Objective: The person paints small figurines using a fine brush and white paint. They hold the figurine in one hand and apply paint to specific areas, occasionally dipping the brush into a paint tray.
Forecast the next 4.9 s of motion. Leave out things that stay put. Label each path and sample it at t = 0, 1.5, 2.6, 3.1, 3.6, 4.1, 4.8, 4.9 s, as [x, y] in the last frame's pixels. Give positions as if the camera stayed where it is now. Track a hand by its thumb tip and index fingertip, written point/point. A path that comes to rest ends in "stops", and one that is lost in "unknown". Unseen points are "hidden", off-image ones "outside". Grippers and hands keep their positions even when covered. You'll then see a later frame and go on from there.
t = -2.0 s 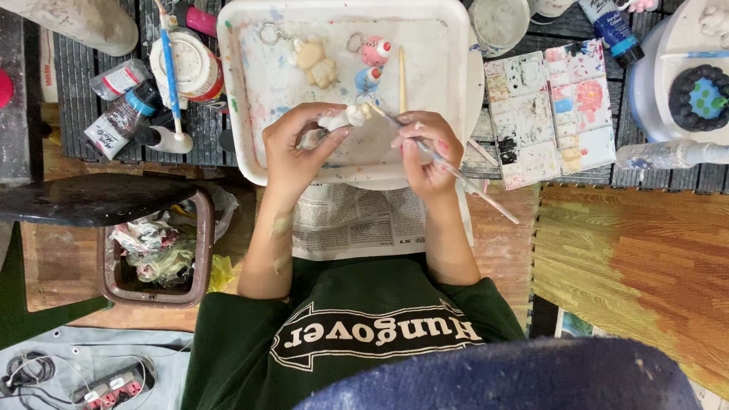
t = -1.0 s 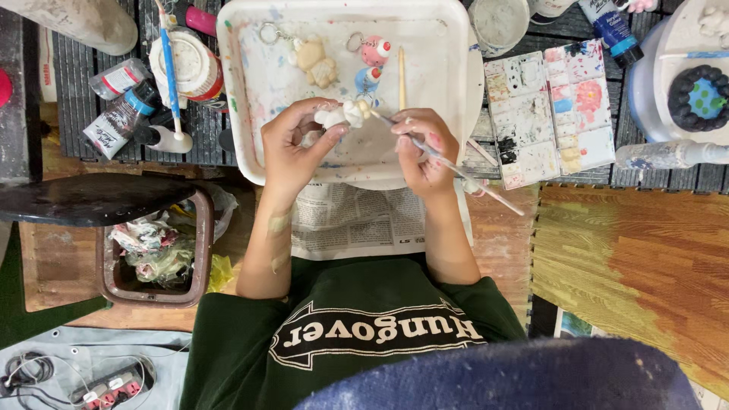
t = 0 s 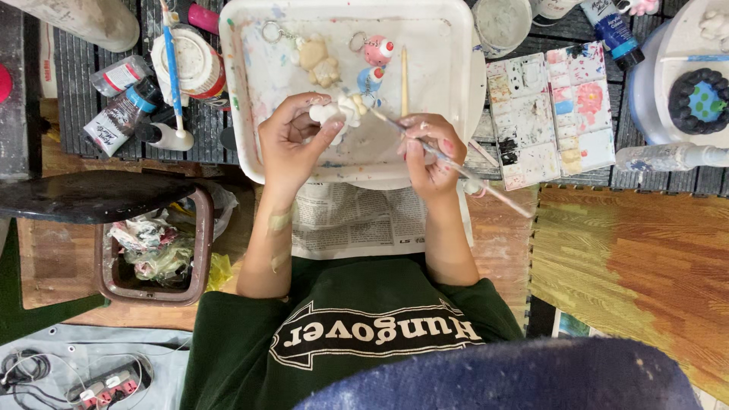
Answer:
white and cream bear figurine keychain: [338, 110] [337, 111] [330, 108] [327, 99] stops
thin grey-handled paintbrush: [448, 161] [436, 157] [445, 163] [429, 156] [436, 160] [413, 166] stops
left hand: [337, 123]/[326, 99] [340, 124]/[330, 103] [333, 120]/[319, 94] [324, 112]/[312, 83] [320, 111]/[302, 79] [307, 105]/[312, 81] stops
right hand: [409, 137]/[411, 131] [405, 136]/[407, 127] [404, 137]/[402, 132] [400, 134]/[404, 124] [402, 138]/[401, 132] [391, 147]/[397, 137] [387, 140]/[390, 136] [389, 140]/[392, 137]

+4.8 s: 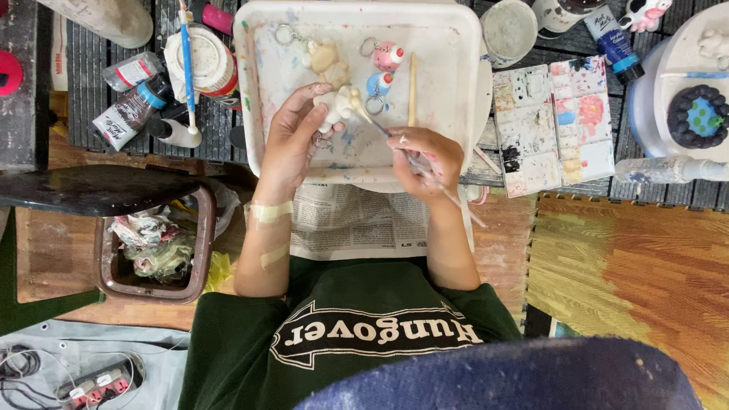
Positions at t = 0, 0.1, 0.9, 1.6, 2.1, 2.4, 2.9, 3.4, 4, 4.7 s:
white and cream bear figurine keychain: [337, 106] [335, 106] [336, 104] [338, 101] [339, 102] [343, 105] [337, 103] [356, 113] [364, 116] [370, 123]
thin grey-handled paintbrush: [419, 166] [420, 167] [426, 164] [422, 164] [430, 163] [449, 151] [449, 147] [437, 113] stops
small clear spray bottle: [671, 171] [671, 171] [671, 171] [671, 171] [671, 171] [671, 171] [671, 171] [671, 171] [709, 181] [434, 135]
left hand: [321, 107]/[328, 88] [320, 106]/[327, 86] [318, 106]/[331, 86] [332, 113]/[327, 83] [340, 117]/[326, 83] [343, 121]/[331, 87] [338, 118]/[326, 84] [355, 126]/[345, 92] [360, 126]/[353, 104] [371, 134]/[358, 111]
right hand: [395, 143]/[398, 139] [397, 143]/[401, 140] [400, 143]/[399, 138] [395, 143]/[401, 139] [403, 138]/[408, 128] [421, 138]/[419, 128] [443, 134]/[439, 119] [648, 139]/[708, 152] [694, 171]/outside [416, 145]/[420, 107]

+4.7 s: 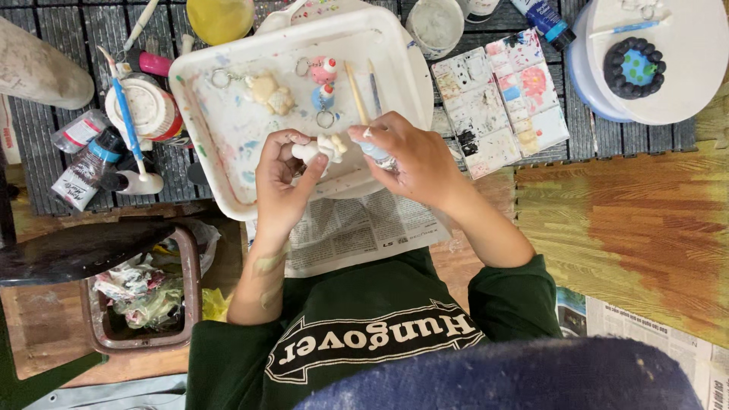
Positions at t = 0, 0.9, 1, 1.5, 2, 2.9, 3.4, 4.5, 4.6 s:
white and cream bear figurine keychain: [319, 149] [320, 152] [318, 148] [311, 147] [304, 149] [491, 214] [484, 219] [478, 219] [476, 219]
thin grey-handled paintbrush: [380, 120] [380, 120] [380, 120] [380, 120] [380, 120] [552, 195] [514, 197] [495, 211] [493, 210]
small clear spray bottle: [379, 150] [644, 138] [631, 135] [623, 135] [623, 135] [623, 135] [623, 135] [550, 170] [552, 169]
left hand: [323, 159]/[305, 140] [326, 160]/[313, 138] [324, 158]/[310, 136] [317, 158]/[300, 138] [310, 160]/[292, 140] [497, 195]/[509, 196] [512, 205]/[503, 217] [500, 202]/[491, 219] [498, 201]/[486, 218]
right hand: [368, 161]/[357, 129] [648, 117]/[709, 133] [634, 117]/[690, 132] [504, 142]/[522, 134] [393, 187]/[391, 176] [526, 227]/[534, 226] [528, 255]/[520, 233] [523, 182]/[540, 147] [522, 182]/[539, 147]

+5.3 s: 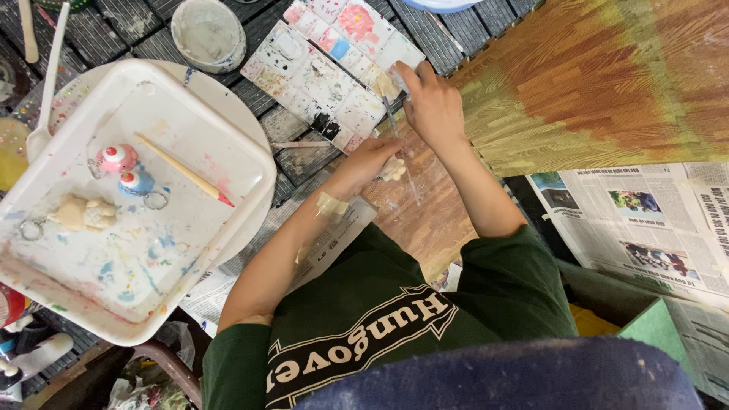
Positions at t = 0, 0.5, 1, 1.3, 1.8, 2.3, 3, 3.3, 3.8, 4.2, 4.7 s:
white and cream bear figurine keychain: [392, 167] [385, 172] [363, 164] [377, 162] [377, 163] [219, 200] [201, 193] [202, 190] [160, 209] [150, 224] [154, 224]
thin grey-handled paintbrush: [400, 150] [393, 146] [370, 133] [383, 138] [455, 111] [458, 72] [453, 76] [464, 81] [424, 84] [280, 162] [264, 188]
small clear spray bottle: [406, 84] [478, 24] [453, 4] stops
left hand: [400, 142]/[406, 152] [394, 144]/[405, 158] [370, 134]/[384, 144] [383, 130]/[390, 143] [370, 142]/[388, 140] [220, 211]/[198, 179] [202, 204]/[179, 183] [202, 200]/[181, 180] [169, 219]/[136, 199] [161, 234]/[126, 215] [165, 234]/[133, 218]
right hand: [411, 101]/[398, 65] [459, 18]/outside [427, 84]/[447, 68] [393, 165]/[397, 140] [466, 109]/[460, 113] [465, 57]/[463, 65] [467, 62]/[454, 69] [469, 67]/[457, 74] [422, 73]/[430, 71] [261, 157]/[266, 145] [245, 185]/[236, 182]

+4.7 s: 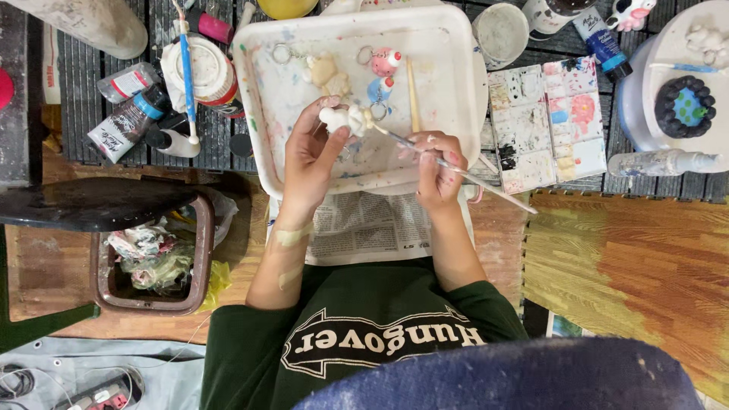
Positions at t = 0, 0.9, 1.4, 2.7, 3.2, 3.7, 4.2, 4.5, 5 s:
thin grey-handled paintbrush: [453, 167] [450, 165] [443, 176] [426, 157] [437, 151] [431, 164] [434, 174] [429, 173] [427, 171]
left hand: [346, 132]/[338, 101] [343, 130]/[335, 100] [339, 128]/[331, 97] [323, 118]/[346, 103] [324, 119]/[346, 103] [324, 119]/[334, 98] [321, 118]/[329, 92] stops
right hand: [427, 151]/[425, 143] [428, 148]/[425, 138] [415, 153]/[409, 149] [391, 150]/[398, 141] [409, 142]/[409, 138] [406, 152]/[407, 140] [411, 167]/[407, 157] [401, 160]/[396, 155] [407, 158]/[400, 149]

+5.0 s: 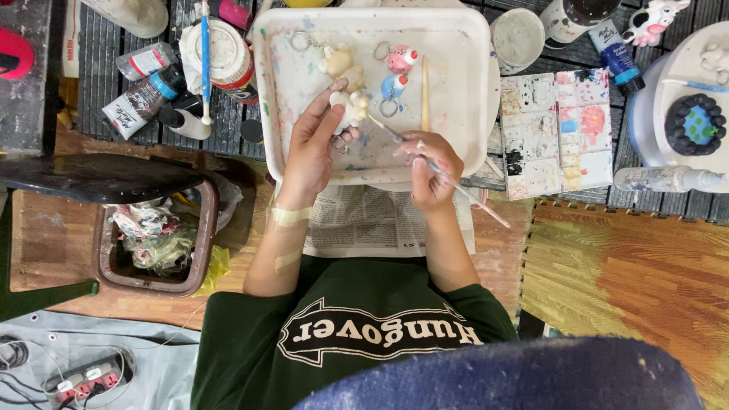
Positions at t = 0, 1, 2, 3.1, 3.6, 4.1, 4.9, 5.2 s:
white and cream bear figurine keychain: [349, 108] [362, 120] [368, 125] [362, 123] [360, 122] [356, 118] stops
thin grey-handled paintbrush: [439, 170] [469, 147] [473, 156] [456, 173] [467, 160] [461, 159] [470, 153] [446, 168]
left hand: [337, 110]/[343, 84] [363, 133]/[362, 108] [365, 139]/[369, 113] [370, 133]/[365, 111] [361, 128]/[355, 103] [352, 121]/[354, 101] [351, 120]/[354, 101] [358, 124]/[352, 101]
right hand: [419, 155]/[413, 146] [438, 133]/[440, 129] [446, 140]/[439, 133] [424, 151]/[419, 143] [437, 142]/[428, 134] [431, 145]/[426, 137] [437, 133]/[436, 124] [412, 143]/[416, 137]

